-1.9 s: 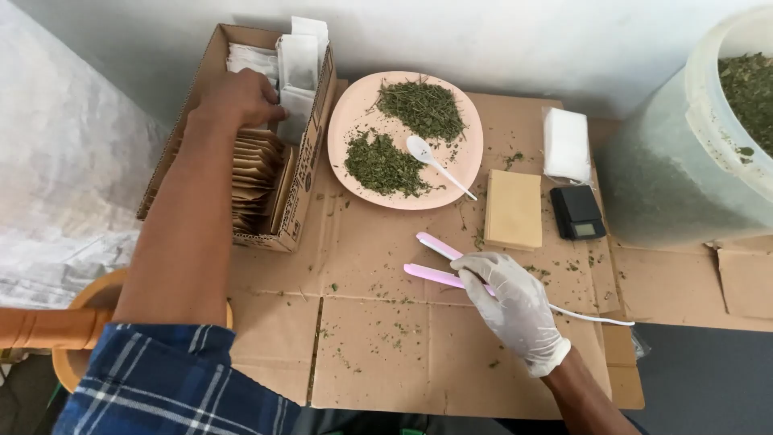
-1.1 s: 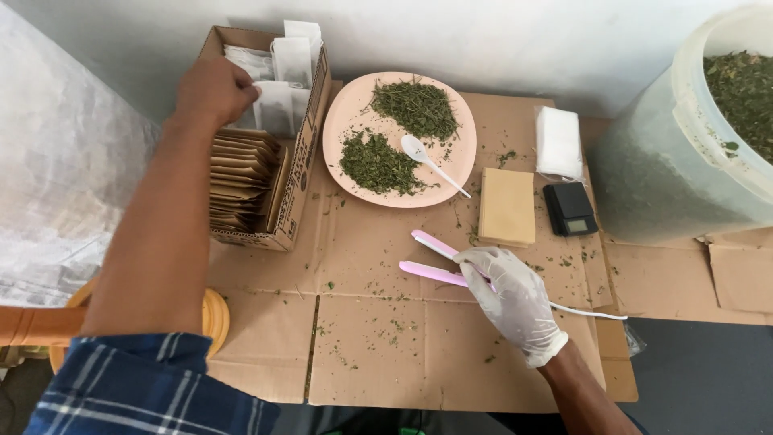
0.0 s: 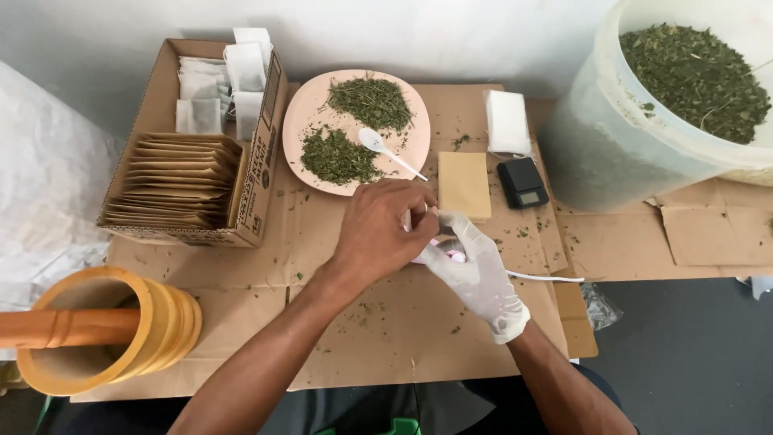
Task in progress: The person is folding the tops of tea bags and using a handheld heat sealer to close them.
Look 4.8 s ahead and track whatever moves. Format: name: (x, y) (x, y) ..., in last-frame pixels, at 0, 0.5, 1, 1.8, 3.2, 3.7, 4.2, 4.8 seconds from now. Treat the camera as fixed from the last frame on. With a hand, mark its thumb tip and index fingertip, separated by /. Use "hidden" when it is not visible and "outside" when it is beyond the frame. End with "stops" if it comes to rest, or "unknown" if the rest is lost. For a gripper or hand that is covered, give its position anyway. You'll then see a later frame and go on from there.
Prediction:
pink handheld heat sealer: (449, 251) (449, 251) (449, 251) hidden (428, 241) (410, 250) stops
white tea bag with string: (425, 248) (420, 225) (429, 239) (418, 255) (354, 233) (387, 254) (386, 260) (387, 261)
left hand: (428, 218)/(413, 231) (408, 224)/(406, 185) (385, 214)/(396, 207) (401, 262)/(386, 207) (338, 235)/(330, 190) (370, 260)/(375, 216) stops
right hand: (416, 249)/(424, 220) (441, 230)/(436, 224) (441, 224)/(443, 224) (426, 238)/(427, 227) (433, 269)/(442, 227) (417, 271)/(426, 238) (415, 266)/(423, 244) (415, 265)/(422, 246)

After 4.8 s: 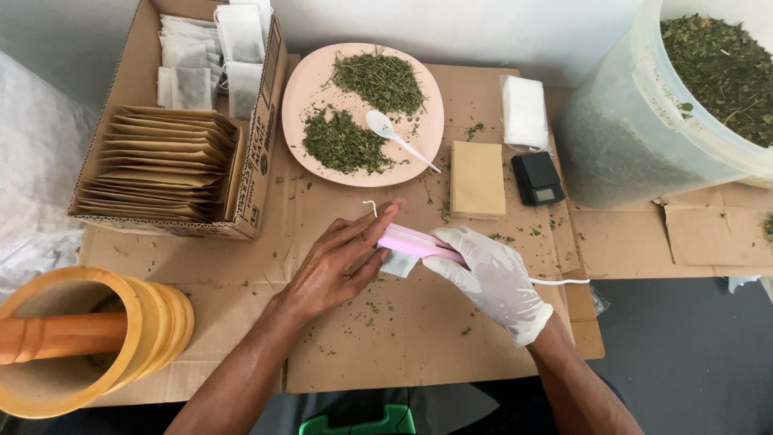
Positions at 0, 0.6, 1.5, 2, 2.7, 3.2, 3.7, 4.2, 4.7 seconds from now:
left hand: (382, 253)/(399, 208) (383, 252)/(395, 203) (383, 249)/(390, 201) (385, 249)/(388, 202) (389, 254)/(387, 196) stops
right hand: (429, 261)/(435, 239) (428, 257)/(435, 231) (422, 256)/(432, 230) (422, 256)/(431, 231) (424, 254)/(421, 240) (424, 254)/(422, 242) (424, 253)/(419, 248) stops

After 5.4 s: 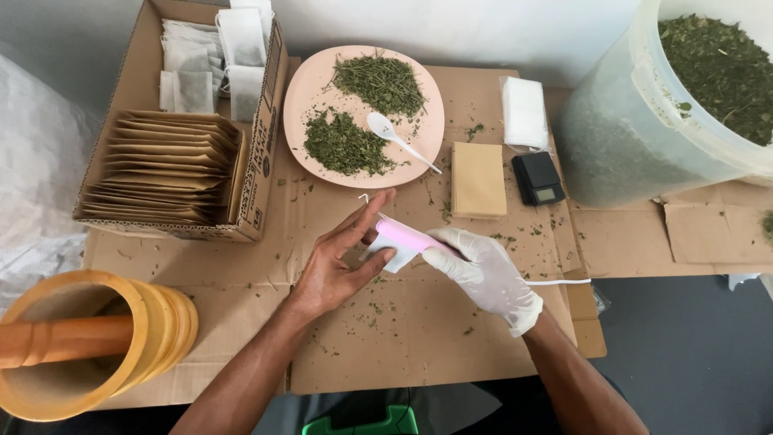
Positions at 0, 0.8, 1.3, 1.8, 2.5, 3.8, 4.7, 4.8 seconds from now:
pink handheld heat sealer: (422, 242) (423, 237) (423, 236) (423, 236) (424, 236) (423, 242) (488, 230) (516, 230)
white tea bag with string: (393, 251) (390, 252) (390, 250) (390, 250) (391, 249) (395, 250) (394, 236) (392, 233)
left hand: (392, 254)/(384, 192) (391, 250)/(377, 185) (390, 249)/(376, 185) (390, 249)/(375, 186) (390, 249)/(377, 187) (390, 253)/(381, 189) (385, 247)/(371, 185) (385, 246)/(366, 179)
right hand: (426, 250)/(422, 238) (420, 252)/(430, 227) (421, 248)/(430, 224) (421, 248)/(430, 226) (419, 248)/(429, 223) (428, 247)/(421, 243) (475, 253)/(490, 216) (511, 259)/(510, 210)

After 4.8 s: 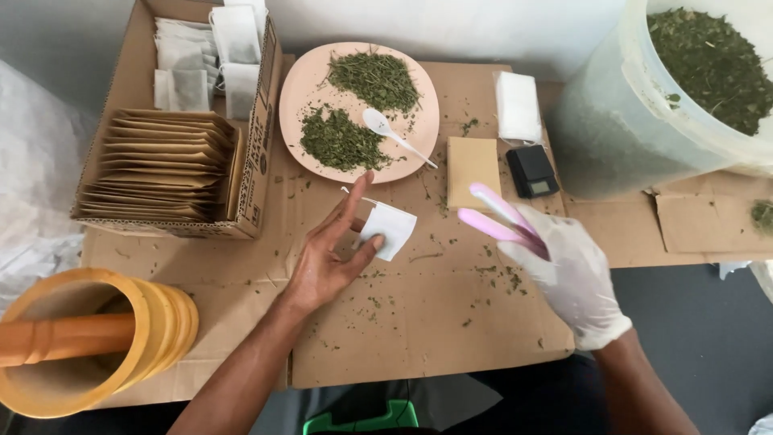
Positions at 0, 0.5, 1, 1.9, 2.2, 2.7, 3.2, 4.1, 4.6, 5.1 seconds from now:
pink handheld heat sealer: (510, 226) (507, 256) (503, 257) (531, 283) stops
white tea bag with string: (388, 231) (382, 225) (381, 225) (379, 226) (379, 226) (380, 227) (380, 229) (403, 248) (405, 258) (455, 195)
brown paper envelope: (472, 170) (472, 170) (472, 170) (472, 170) (480, 173) (476, 176) (463, 157) (381, 275) (382, 279) (361, 248)
left hand: (381, 243)/(361, 178) (373, 235)/(352, 173) (373, 234)/(350, 173) (370, 235)/(348, 174) (372, 236)/(350, 174) (370, 236)/(350, 176) (372, 240)/(351, 174) (393, 258)/(398, 195) (396, 264)/(402, 202) (363, 245)/(304, 160)
right hand: (505, 254)/(504, 207) (494, 276)/(504, 240) (486, 277)/(502, 234) (488, 210)/(486, 192) (490, 204)/(490, 194) (485, 210)/(488, 200) (493, 165)/(499, 154) (405, 253)/(400, 217) (401, 246)/(394, 237) (462, 189)/(451, 176)

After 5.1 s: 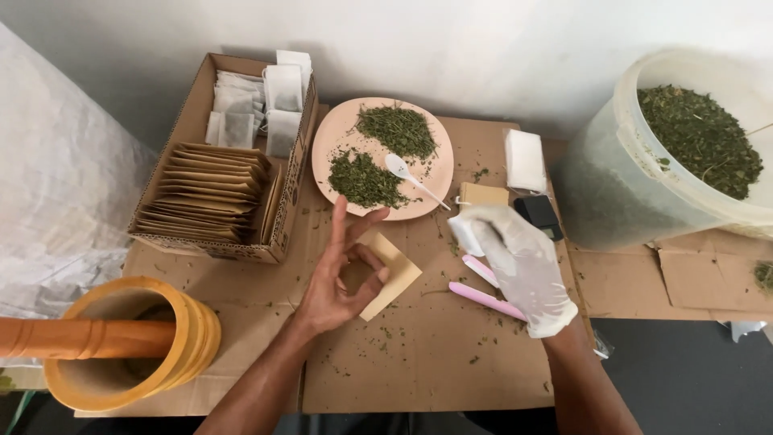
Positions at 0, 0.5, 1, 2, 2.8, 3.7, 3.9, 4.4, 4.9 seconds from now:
white tea bag with string: (467, 233) (422, 286) (424, 294) (435, 292) (438, 304) (437, 278) (448, 245) (442, 263) (441, 243)
brown paper envelope: (384, 273) (393, 266) (394, 268) (407, 282) (413, 288) (415, 287) (405, 274) (405, 274) (403, 265)
left hand: (381, 274)/(336, 195) (394, 266)/(375, 191) (410, 287)/(407, 231) (408, 300)/(425, 258) (427, 309)/(433, 252) (420, 305)/(415, 261) (415, 294)/(402, 245) (415, 295)/(401, 245) (417, 292)/(396, 234)
right hand: (474, 228)/(464, 216) (416, 264)/(413, 262) (414, 271)/(405, 270) (416, 271)/(422, 276) (428, 293)/(418, 276) (436, 288)/(412, 259) (450, 249)/(439, 233) (447, 247)/(440, 232) (445, 232)/(458, 190)

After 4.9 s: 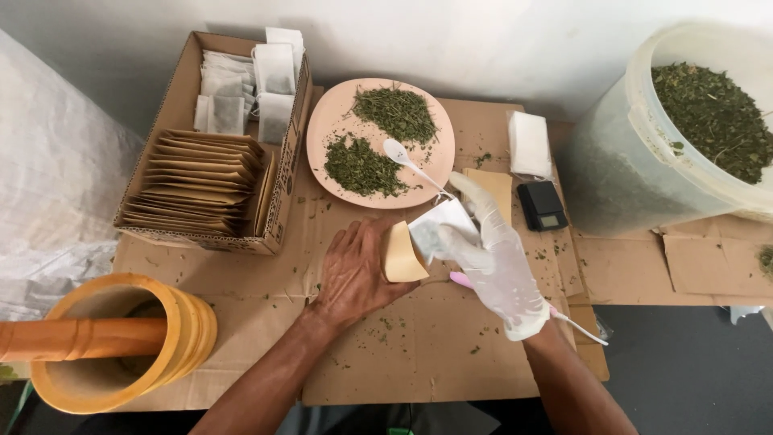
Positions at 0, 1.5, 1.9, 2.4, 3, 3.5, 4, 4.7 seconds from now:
white tea bag with string: (441, 231) (420, 240) (413, 245) (409, 250) (408, 248) (453, 218) (448, 236) hidden
brown paper envelope: (402, 254) (393, 245) (389, 245) (388, 248) (387, 247) (399, 226) (395, 243) (405, 246)
left hand: (417, 281)/(394, 222) (402, 262)/(382, 216) (398, 255)/(381, 215) (398, 253)/(382, 220) (391, 251)/(385, 221) (361, 217)/(368, 191) (372, 228)/(385, 249) (364, 228)/(400, 229)
right hand: (445, 220)/(459, 174) (416, 247)/(423, 241) (415, 252)/(417, 249) (404, 259)/(402, 240) (381, 272)/(388, 241) (421, 230)/(441, 210) (447, 265)/(433, 235) (427, 271)/(409, 249)

